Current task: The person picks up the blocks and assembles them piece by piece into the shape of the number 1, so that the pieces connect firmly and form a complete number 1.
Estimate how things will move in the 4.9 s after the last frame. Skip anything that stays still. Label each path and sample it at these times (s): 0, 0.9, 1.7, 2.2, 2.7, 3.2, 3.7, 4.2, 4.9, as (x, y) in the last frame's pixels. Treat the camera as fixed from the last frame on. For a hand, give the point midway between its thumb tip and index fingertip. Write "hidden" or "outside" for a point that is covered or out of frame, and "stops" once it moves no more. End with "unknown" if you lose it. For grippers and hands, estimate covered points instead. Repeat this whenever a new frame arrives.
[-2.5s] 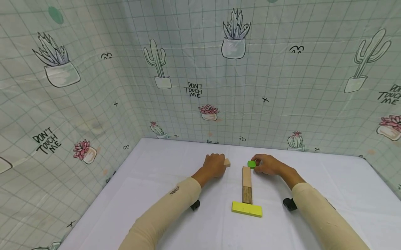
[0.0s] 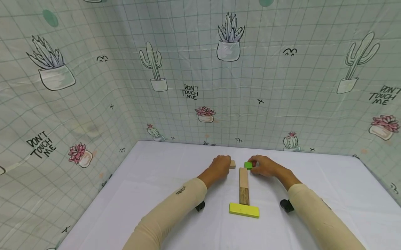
small light wooden cube: (232, 164) (235, 164) (237, 164) (238, 164) stops

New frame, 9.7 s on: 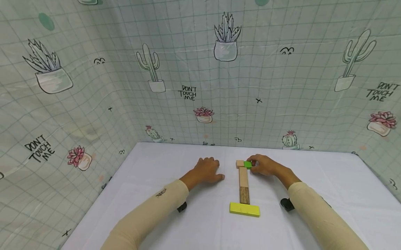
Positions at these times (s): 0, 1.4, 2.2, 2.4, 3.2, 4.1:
left hand: (222, 170) (210, 174) stops

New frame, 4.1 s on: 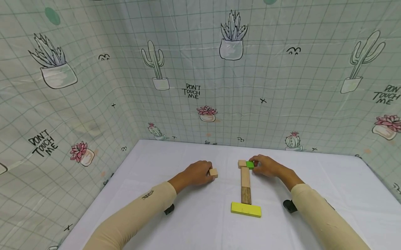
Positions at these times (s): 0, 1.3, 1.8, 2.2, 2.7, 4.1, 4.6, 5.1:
small light wooden cube: (214, 172) (217, 172) (218, 172) (219, 172) (219, 171) (221, 170) stops
left hand: (214, 174) (218, 173) (218, 174) (219, 173) (219, 173) (222, 171) stops

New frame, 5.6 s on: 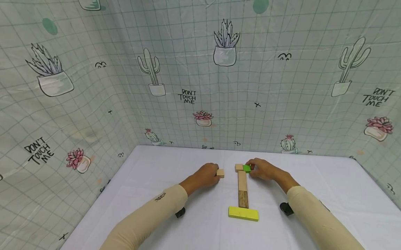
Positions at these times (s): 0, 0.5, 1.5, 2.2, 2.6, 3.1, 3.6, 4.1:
small light wooden cube: (221, 173) (222, 173) (227, 171) (228, 170) (228, 169) stops
left hand: (220, 174) (222, 174) (226, 172) (228, 171) (227, 170) stops

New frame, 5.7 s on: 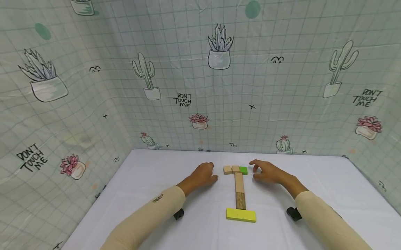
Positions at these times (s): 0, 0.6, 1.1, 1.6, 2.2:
left hand: (217, 172) (220, 170) (223, 170) stops

